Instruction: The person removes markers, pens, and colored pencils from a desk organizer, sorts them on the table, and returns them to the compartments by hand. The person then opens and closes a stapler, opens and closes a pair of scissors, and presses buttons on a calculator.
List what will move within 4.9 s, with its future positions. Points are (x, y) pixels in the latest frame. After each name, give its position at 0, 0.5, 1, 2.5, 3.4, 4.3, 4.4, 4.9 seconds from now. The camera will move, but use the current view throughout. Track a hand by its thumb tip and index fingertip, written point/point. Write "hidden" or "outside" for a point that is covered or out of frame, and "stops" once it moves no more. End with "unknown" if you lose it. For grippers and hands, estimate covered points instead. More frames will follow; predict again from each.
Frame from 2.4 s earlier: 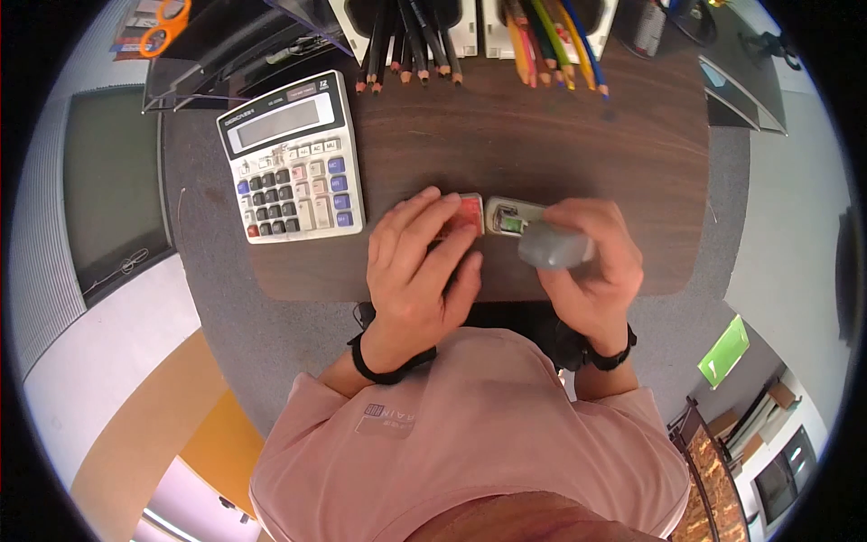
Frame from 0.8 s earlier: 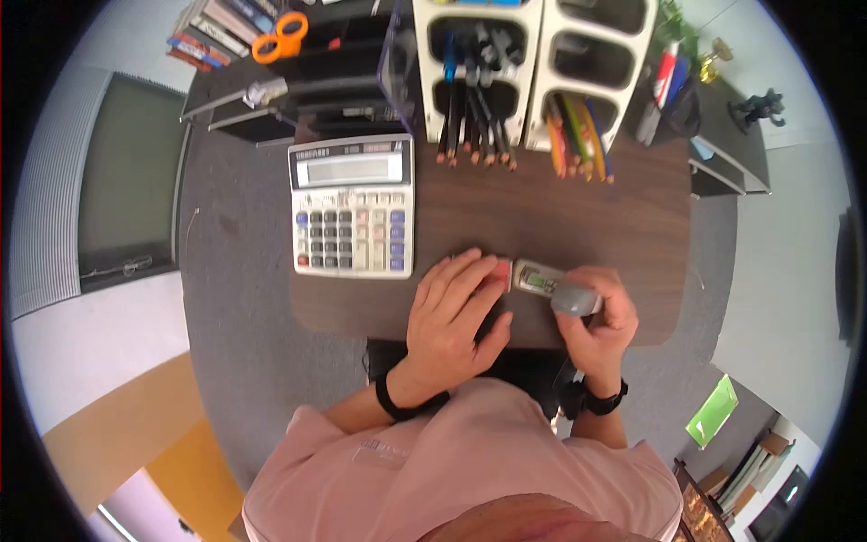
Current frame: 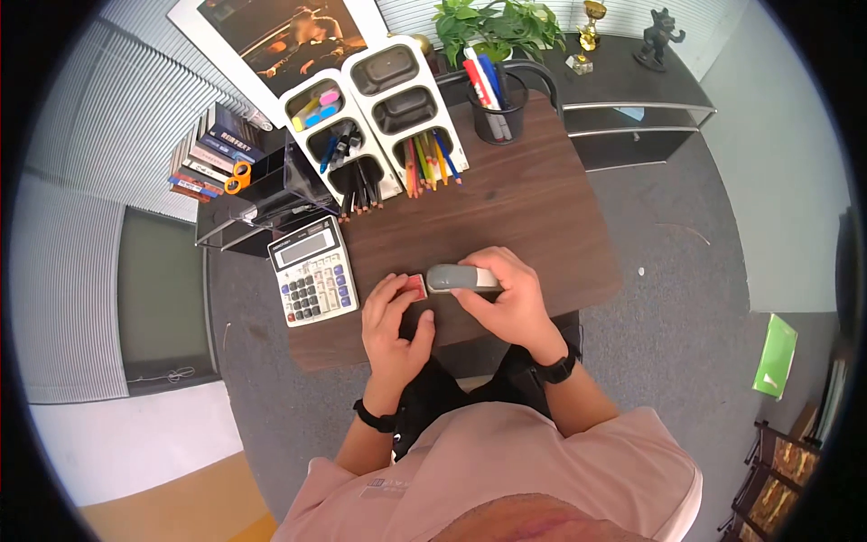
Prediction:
gray and white stapler: (463, 279) (463, 279) (463, 266) (480, 255) (524, 199) stops
small red staple box: (412, 289) (409, 287) (409, 291) (409, 297) (409, 308) (267, 209) (270, 208) (277, 201)
left hand: (422, 314)/(417, 294) (421, 304)/(411, 277) (412, 305)/(407, 283) (409, 313)/(405, 285) (411, 324)/(401, 294) (266, 223)/(257, 197) (269, 220)/(262, 195) (268, 213)/(272, 196)
right hand: (460, 290)/(466, 269) (460, 289)/(466, 271) (457, 282)/(464, 262) (489, 272)/(487, 248) (528, 240)/(541, 203) (532, 241)/(540, 210) stops

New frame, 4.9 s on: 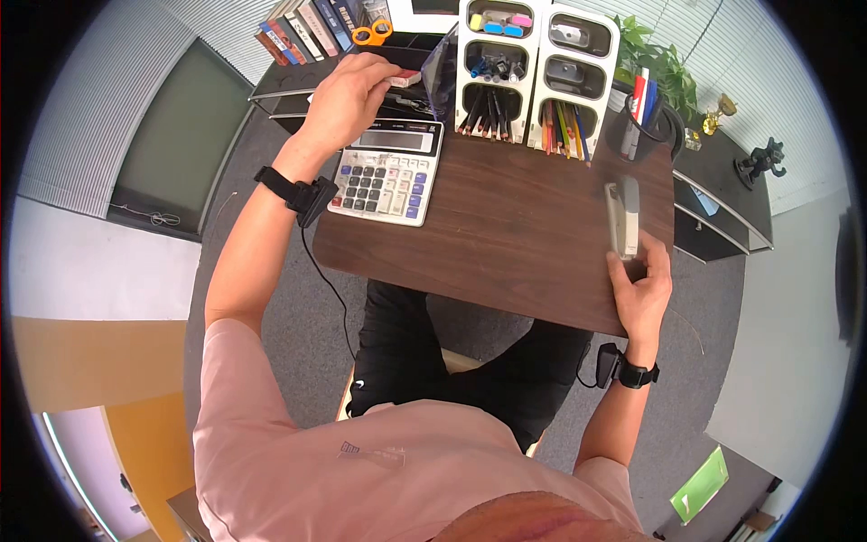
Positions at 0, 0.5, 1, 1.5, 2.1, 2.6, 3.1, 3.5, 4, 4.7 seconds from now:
orange scissors: (373, 37) (373, 37) (372, 39) (367, 34) (505, 249) (511, 251) (509, 252) (510, 284) (491, 254) (494, 264)
left hand: (383, 85)/(398, 71) (398, 87)/(406, 69) (362, 50)/(349, 43) (356, 38)/(346, 34) (489, 279)/(498, 269) (481, 255)/(479, 244) (477, 251)/(479, 243) (473, 246)/(474, 233) (472, 234)/(488, 239) (482, 257)/(497, 239)
right hand: (613, 256)/(633, 235) (614, 257)/(634, 235) (613, 256)/(633, 236) (614, 256)/(634, 237) (614, 257)/(637, 234) (622, 258)/(649, 241) (481, 300)/(501, 259) (509, 316)/(511, 295) (521, 266)/(514, 252) (491, 300)/(488, 295)

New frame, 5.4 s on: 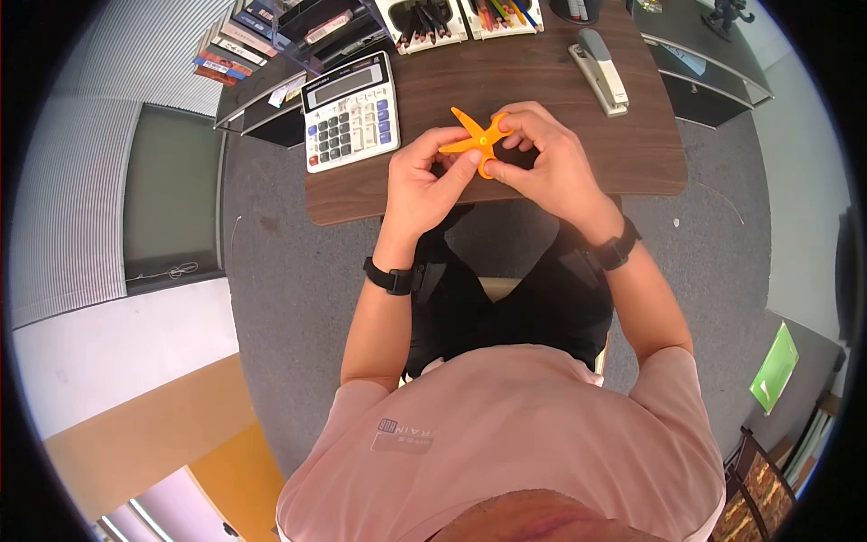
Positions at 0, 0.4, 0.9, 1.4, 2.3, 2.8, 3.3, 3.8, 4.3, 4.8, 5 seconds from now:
left hand: (476, 155)/(468, 135) (478, 154)/(473, 143) (479, 157)/(474, 143) (471, 152)/(471, 141) (444, 145)/(455, 141) (438, 146)/(449, 143) (450, 150)/(456, 143) (455, 150)/(458, 144) stops

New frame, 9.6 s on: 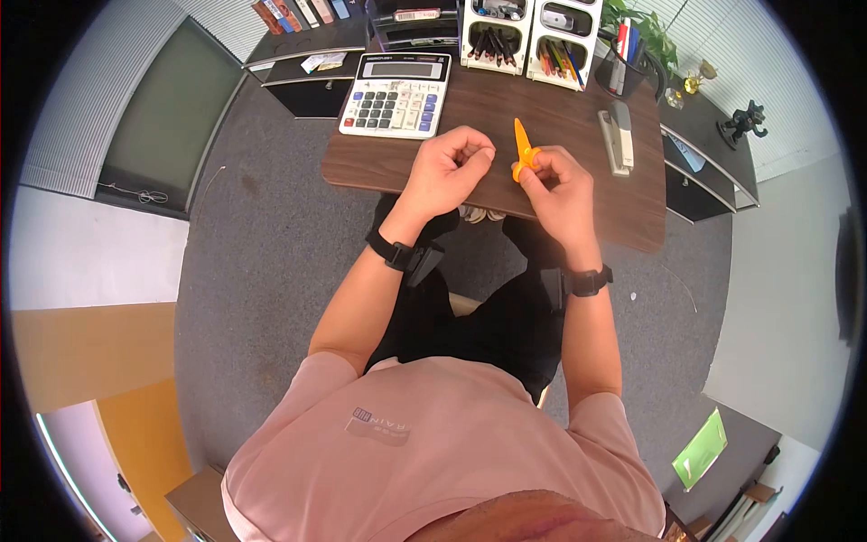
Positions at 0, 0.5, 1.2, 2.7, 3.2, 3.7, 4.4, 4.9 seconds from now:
orange scissors: (526, 152) (526, 145) (527, 143) (520, 124) (516, 145) (512, 156) stops
right hand: (520, 171)/(530, 163) (520, 165)/(527, 159) (521, 164)/(529, 161) (524, 149)/(538, 146) (528, 162)/(538, 149) (532, 171)/(537, 157) (586, 398)/(571, 381) (657, 429)/(645, 421)

